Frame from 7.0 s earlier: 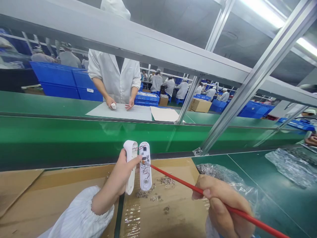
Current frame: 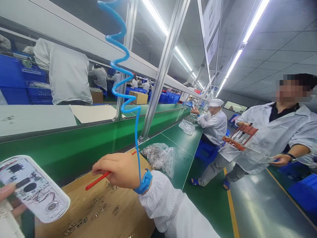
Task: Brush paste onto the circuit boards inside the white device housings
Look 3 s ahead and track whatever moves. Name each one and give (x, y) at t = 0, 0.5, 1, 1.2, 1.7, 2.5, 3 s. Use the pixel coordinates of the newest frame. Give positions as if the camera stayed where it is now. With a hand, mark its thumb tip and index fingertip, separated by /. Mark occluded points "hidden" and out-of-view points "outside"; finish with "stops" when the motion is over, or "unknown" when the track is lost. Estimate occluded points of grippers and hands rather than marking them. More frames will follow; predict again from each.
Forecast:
red paintbrush: (105, 176) (99, 183) (98, 193) (94, 203) outside outside (99, 176)
white device housing with circuit board: hidden hidden hidden (25, 201) (8, 204) (6, 198) (33, 163)
right hand: (106, 167)/(92, 173) (100, 171)/(83, 179) (82, 187)/(77, 187) (75, 197)/(67, 200) (47, 233)/outside outside (85, 172)/(83, 173)

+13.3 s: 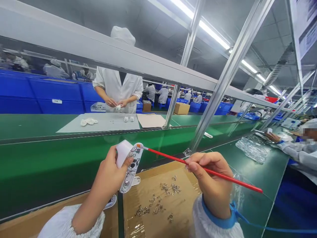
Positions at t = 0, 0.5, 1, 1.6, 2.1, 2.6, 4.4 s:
red paintbrush: (198, 167) (198, 172) (193, 186) (180, 190) (165, 173) (156, 187) (168, 179)
white device housing with circuit board: (129, 164) (129, 161) (125, 162) (125, 162) (100, 152) (113, 154) hidden
left hand: (132, 154)/(125, 150) (131, 153)/(122, 149) (128, 152)/(119, 146) (129, 153)/(120, 146) (100, 143)/(98, 141) (109, 145)/(109, 143) unknown
right hand: (190, 163)/(201, 165) (186, 166)/(193, 170) (176, 185)/(184, 190) (168, 193)/(176, 195) (166, 176)/(171, 183) (162, 189)/(163, 193) (160, 172)/(153, 170)

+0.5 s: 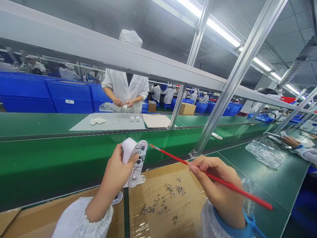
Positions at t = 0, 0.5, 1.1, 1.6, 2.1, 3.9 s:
red paintbrush: (206, 174) (201, 188) (187, 190) (171, 173) (162, 186) (173, 179)
white device housing with circuit board: (135, 159) (131, 160) (131, 160) (109, 149) (120, 152) hidden
left hand: (137, 152)/(129, 147) (135, 150)/(126, 144) (136, 151)/(127, 145) (109, 141)/(107, 139) (117, 143)/(117, 141) unknown
right hand: (193, 167)/(200, 171) (183, 185)/(192, 191) (175, 192)/(182, 195) (171, 176)/(177, 183) (167, 189)/(169, 193) (166, 172)/(159, 170)

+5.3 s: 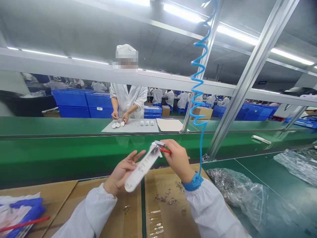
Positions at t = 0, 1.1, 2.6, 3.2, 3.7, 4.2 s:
red paintbrush: (166, 151) (215, 172) (192, 188) (191, 187) (165, 198) (223, 183)
white device housing with circuit board: (144, 166) (142, 166) (141, 165) (142, 166) (140, 165) (121, 151)
right hand: (164, 147)/(158, 144) (237, 173)/(220, 170) (183, 179)/(179, 188) (186, 181)/(183, 189) (172, 190)/(178, 204) (212, 169)/(203, 175)

